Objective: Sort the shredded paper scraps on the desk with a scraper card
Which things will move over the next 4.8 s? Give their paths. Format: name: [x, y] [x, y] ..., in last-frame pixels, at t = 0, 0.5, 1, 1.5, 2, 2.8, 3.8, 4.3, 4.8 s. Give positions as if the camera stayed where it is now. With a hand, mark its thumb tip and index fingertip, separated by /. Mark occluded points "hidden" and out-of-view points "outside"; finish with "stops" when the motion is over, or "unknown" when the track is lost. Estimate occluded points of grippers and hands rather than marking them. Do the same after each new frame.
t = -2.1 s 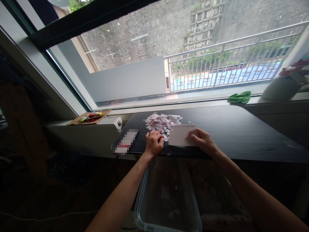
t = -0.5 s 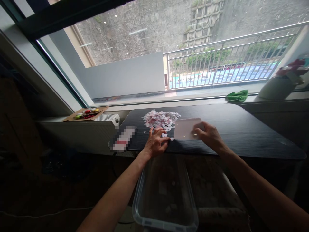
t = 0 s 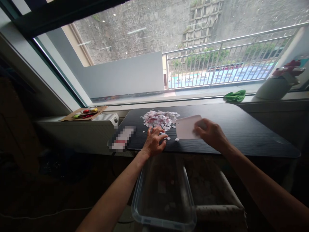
pale pink scraper card: [189, 128] [197, 128] [205, 133] [208, 137] [210, 136] [183, 128] [185, 124] [189, 126] [192, 128]
small clump of white paper scraps: [177, 139] [185, 141] [196, 147] [196, 150] hidden hidden hidden hidden hidden
left hand: [165, 141]/[168, 139] [162, 139]/[165, 138] [163, 138]/[165, 137] [162, 138]/[165, 137] [162, 138]/[164, 137] [160, 137]/[162, 137] [161, 138]/[164, 139] [170, 146]/[174, 139] [171, 147]/[175, 140]
right hand: [195, 128]/[196, 129] [204, 128]/[206, 129] [211, 132]/[211, 131] [215, 136]/[216, 137] [216, 134]/[216, 132] [188, 127]/[188, 128] [190, 124]/[190, 125] [197, 125]/[196, 126] [199, 128]/[198, 129]

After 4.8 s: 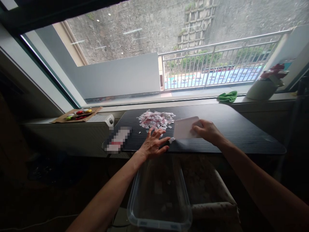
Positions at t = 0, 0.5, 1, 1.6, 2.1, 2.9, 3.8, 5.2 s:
pale pink scraper card: [187, 128] [197, 126] [199, 126] [200, 126] [195, 130] [203, 132] [199, 134] [190, 132]
left hand: [167, 147]/[171, 140] [177, 138]/[176, 137] [176, 132]/[176, 137] [170, 135]/[173, 136] [164, 136]/[166, 136] [153, 137]/[154, 134] stops
right hand: [194, 128]/[193, 129] [205, 125]/[204, 127] [207, 127]/[208, 129] [207, 127]/[207, 128] [202, 129]/[202, 129] [209, 132]/[209, 131] [204, 133]/[205, 132] [195, 131]/[195, 130]

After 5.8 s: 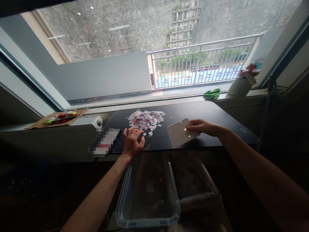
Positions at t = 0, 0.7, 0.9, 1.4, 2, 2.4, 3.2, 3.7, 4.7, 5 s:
pale pink scraper card: [180, 133] [163, 128] [162, 129] [164, 126] [162, 129] [159, 132] [160, 144] [165, 121] [176, 125] [183, 125]
small clump of white paper scraps: hidden hidden hidden hidden hidden hidden hidden [153, 133] [169, 137] [177, 138]
left hand: [143, 137]/[145, 133] [142, 137]/[145, 134] [143, 137]/[145, 134] [150, 144]/[153, 141] [146, 140]/[148, 138] [144, 138]/[146, 140] stops
right hand: [186, 130]/[186, 129] [167, 128]/[169, 128] [168, 128]/[169, 127] [168, 126]/[168, 126] [167, 129]/[167, 129] [164, 131]/[164, 131] [165, 141]/[168, 140] [171, 121]/[172, 122] [183, 124]/[183, 124] [191, 125]/[191, 124]

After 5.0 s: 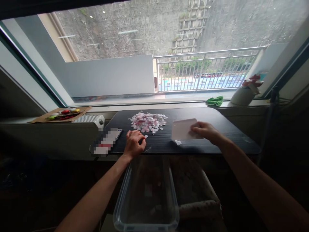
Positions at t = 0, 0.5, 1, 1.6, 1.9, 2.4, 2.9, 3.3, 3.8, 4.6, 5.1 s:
pale pink scraper card: [185, 130] [196, 133] [196, 139] [193, 136] [191, 137] [189, 134] [161, 128] [165, 126] [175, 126] [188, 129] [192, 132]
small clump of white paper scraps: [178, 142] [183, 145] [187, 152] hidden hidden hidden hidden hidden hidden hidden hidden
small clump of white paper scraps: hidden hidden hidden hidden hidden hidden hidden [158, 138] [162, 136] [167, 139] [168, 140]
left hand: [144, 139]/[146, 141] [145, 139]/[146, 140] [145, 139]/[146, 141] [145, 139]/[146, 140] [145, 139]/[146, 141] [144, 139]/[145, 140] [143, 139]/[145, 139] [143, 139]/[145, 139] [143, 139]/[146, 139] [146, 140]/[148, 140] [152, 140]/[155, 140]
right hand: [193, 129]/[193, 129] [202, 132]/[202, 132] [203, 138]/[202, 137] [198, 134]/[198, 134] [196, 136]/[196, 135] [195, 132]/[195, 131] [168, 127]/[168, 127] [171, 126]/[171, 126] [180, 126]/[180, 126] [194, 129]/[195, 130] [198, 131]/[198, 131]

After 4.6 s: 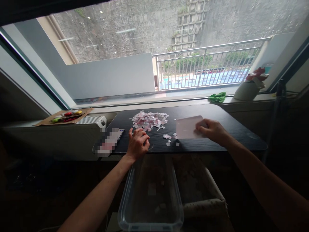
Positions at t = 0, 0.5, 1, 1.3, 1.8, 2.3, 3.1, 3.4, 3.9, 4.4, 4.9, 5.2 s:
pale pink scraper card: [189, 128] [194, 130] [192, 129] [195, 130] [197, 132] [201, 131] [199, 138] [194, 132] [195, 134] [193, 132] [192, 136] [191, 134]
small clump of white paper scraps: [169, 138] [170, 139] [174, 139] [175, 138] [177, 138] [175, 139] [168, 138] stops
left hand: [147, 140]/[150, 140] [154, 140]/[156, 140] [168, 145]/[174, 141] [171, 145]/[175, 144] [175, 146]/[179, 145] [169, 142]/[172, 138] [151, 139]/[153, 134] stops
right hand: [196, 127]/[197, 128] [200, 129]/[200, 129] [199, 130]/[200, 130] [202, 130]/[202, 131] [205, 132]/[205, 133] [206, 131]/[207, 131] [205, 137]/[205, 135] [200, 132]/[201, 131] [200, 134]/[200, 133] [199, 133]/[199, 132] [197, 136]/[198, 135] [195, 133]/[196, 132]

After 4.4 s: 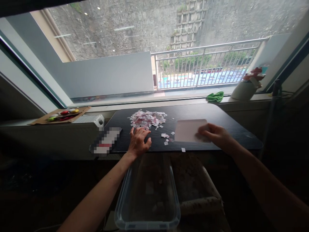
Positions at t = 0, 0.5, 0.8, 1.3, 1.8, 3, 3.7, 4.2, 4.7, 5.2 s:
pale pink scraper card: [191, 131] [190, 135] [188, 132] [197, 136] [183, 133] [181, 134] [181, 133] [183, 135] [176, 137] [180, 137]
left hand: [149, 138]/[151, 134] [149, 138]/[151, 133] [149, 138]/[151, 133] [149, 138]/[151, 133] [157, 145]/[160, 143] [150, 142]/[151, 136] [150, 150]/[151, 146] [150, 152]/[151, 147] [150, 152]/[150, 147] [147, 152]/[150, 147]
right hand: [196, 131]/[197, 131] [194, 135]/[195, 134] [193, 132]/[193, 130] [202, 135]/[202, 133] [189, 134]/[189, 132] [186, 134]/[187, 134] [185, 134]/[185, 134] [188, 136]/[188, 136] [181, 138]/[182, 138] [187, 138]/[187, 138]

